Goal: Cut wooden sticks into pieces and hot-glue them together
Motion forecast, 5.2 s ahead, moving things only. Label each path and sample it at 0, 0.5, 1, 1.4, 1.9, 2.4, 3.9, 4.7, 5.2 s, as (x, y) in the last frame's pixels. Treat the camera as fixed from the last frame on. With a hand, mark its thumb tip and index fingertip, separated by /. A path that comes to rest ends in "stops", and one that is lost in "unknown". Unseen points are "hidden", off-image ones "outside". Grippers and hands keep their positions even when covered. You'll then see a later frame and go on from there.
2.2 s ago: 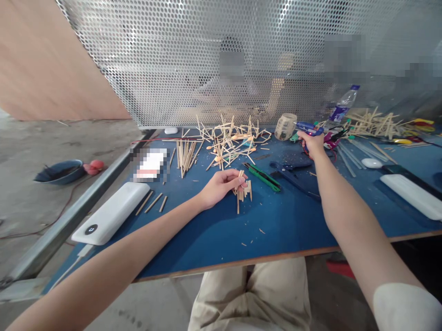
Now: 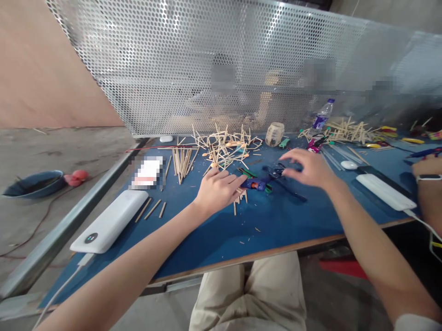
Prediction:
blue hot glue gun: (257, 186) (257, 188) (257, 182) (249, 180) (247, 181) (247, 181) (253, 188) (257, 192) (254, 189)
translucent glue stick: hidden hidden (329, 145) (293, 142) (285, 150) (285, 153) (268, 147) (271, 142) (281, 157)
left hand: (243, 189)/(246, 180) (241, 190)/(242, 185) (245, 189)/(243, 184) (243, 190)/(238, 185) (243, 190)/(237, 186) (243, 189)/(236, 187) (255, 197)/(237, 201) (257, 201)/(241, 204) (256, 199)/(244, 201)

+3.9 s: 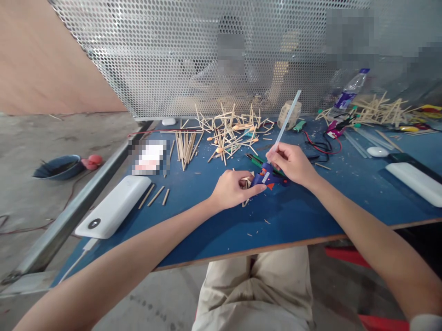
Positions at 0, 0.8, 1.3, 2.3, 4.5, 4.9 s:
blue hot glue gun: (264, 177) (268, 181) (264, 177) (326, 106) (322, 112) (312, 141)
translucent glue stick: (285, 126) (290, 120) (301, 140) (375, 116) (371, 125) (362, 129)
left hand: (266, 187)/(245, 190) (268, 191)/(249, 194) (266, 189)/(253, 190) (260, 190)/(256, 193) (250, 181)/(246, 186) (251, 180)/(245, 185)
right hand: (266, 155)/(269, 160) (272, 162)/(274, 167) (271, 177)/(266, 171) (310, 111)/(313, 118) (311, 115)/(313, 120) (310, 126)/(311, 141)

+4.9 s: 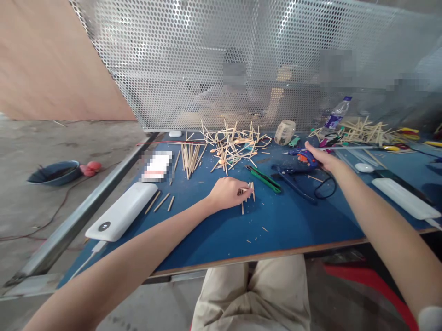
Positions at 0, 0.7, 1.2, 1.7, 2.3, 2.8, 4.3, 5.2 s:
translucent glue stick: (347, 148) (332, 162) stops
small bunch of short wooden sticks: hidden hidden (246, 177) (249, 181) (254, 178) (254, 182) stops
left hand: (251, 190)/(246, 194) (243, 173)/(245, 178) (251, 176)/(253, 182) (249, 178)/(253, 181) (240, 198)/(237, 179) (244, 198)/(236, 180) (243, 196)/(239, 181) (233, 202)/(236, 177)
right hand: (303, 143)/(304, 156) (264, 161)/(270, 161) (246, 194)/(244, 166) (250, 192)/(245, 169) (257, 190)/(250, 171) stops

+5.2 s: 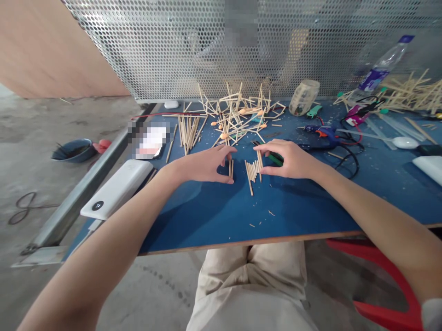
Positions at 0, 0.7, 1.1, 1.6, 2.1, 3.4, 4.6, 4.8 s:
left hand: (234, 183)/(238, 154) (237, 184)/(240, 151) (238, 183)/(242, 151) (239, 183)/(244, 151) (241, 181)/(245, 154) (259, 206)/(253, 155) (255, 178)/(251, 164) (254, 177)/(250, 165)

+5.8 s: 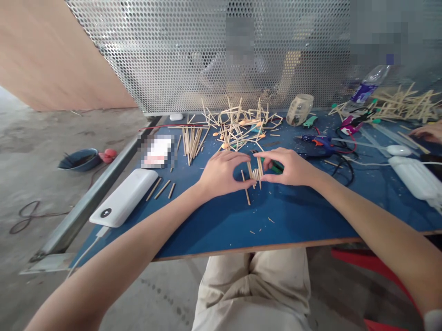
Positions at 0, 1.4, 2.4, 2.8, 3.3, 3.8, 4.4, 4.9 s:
small bunch of short wooden sticks: (260, 166) (254, 165) (257, 165) (257, 163) (251, 159) (254, 158) (262, 151) (259, 153)
left hand: (256, 183)/(253, 164) (255, 173)/(255, 155) (259, 175)/(259, 147) (259, 176)/(259, 146) (253, 172)/(252, 141) (254, 174)/(255, 147) (232, 186)/(233, 175) (233, 169)/(230, 159)
right hand: (263, 181)/(253, 159) (254, 168)/(249, 162) (255, 165)/(251, 169) (256, 163)/(253, 170) (253, 166)/(249, 175) (254, 168)/(251, 172) (259, 160)/(257, 165) (259, 163)/(261, 168)

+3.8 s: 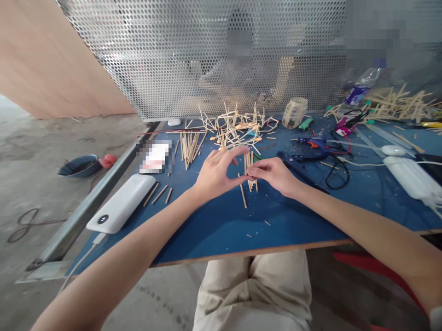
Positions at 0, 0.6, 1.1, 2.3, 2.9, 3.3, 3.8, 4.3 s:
small bunch of short wooden sticks: (249, 162) (256, 154) (254, 157) (255, 157) (256, 154) (247, 170) (244, 195) hidden
short wooden stick: hidden (226, 180) (227, 181) (247, 167) (248, 168) (238, 185) (244, 214) (229, 226)
left hand: (249, 177)/(249, 151) (228, 190)/(229, 179) (228, 173)/(226, 163) (240, 167)/(241, 169) (243, 172)/(243, 172) (248, 171)/(247, 164) (230, 170)/(222, 169) (217, 258)/(229, 250)
right hand: (248, 172)/(246, 176) (253, 164)/(252, 169) (254, 166)/(257, 172) (255, 167)/(255, 170) (255, 165)/(257, 169) (249, 177)/(251, 180) (247, 204)/(248, 206) (228, 216)/(233, 212)

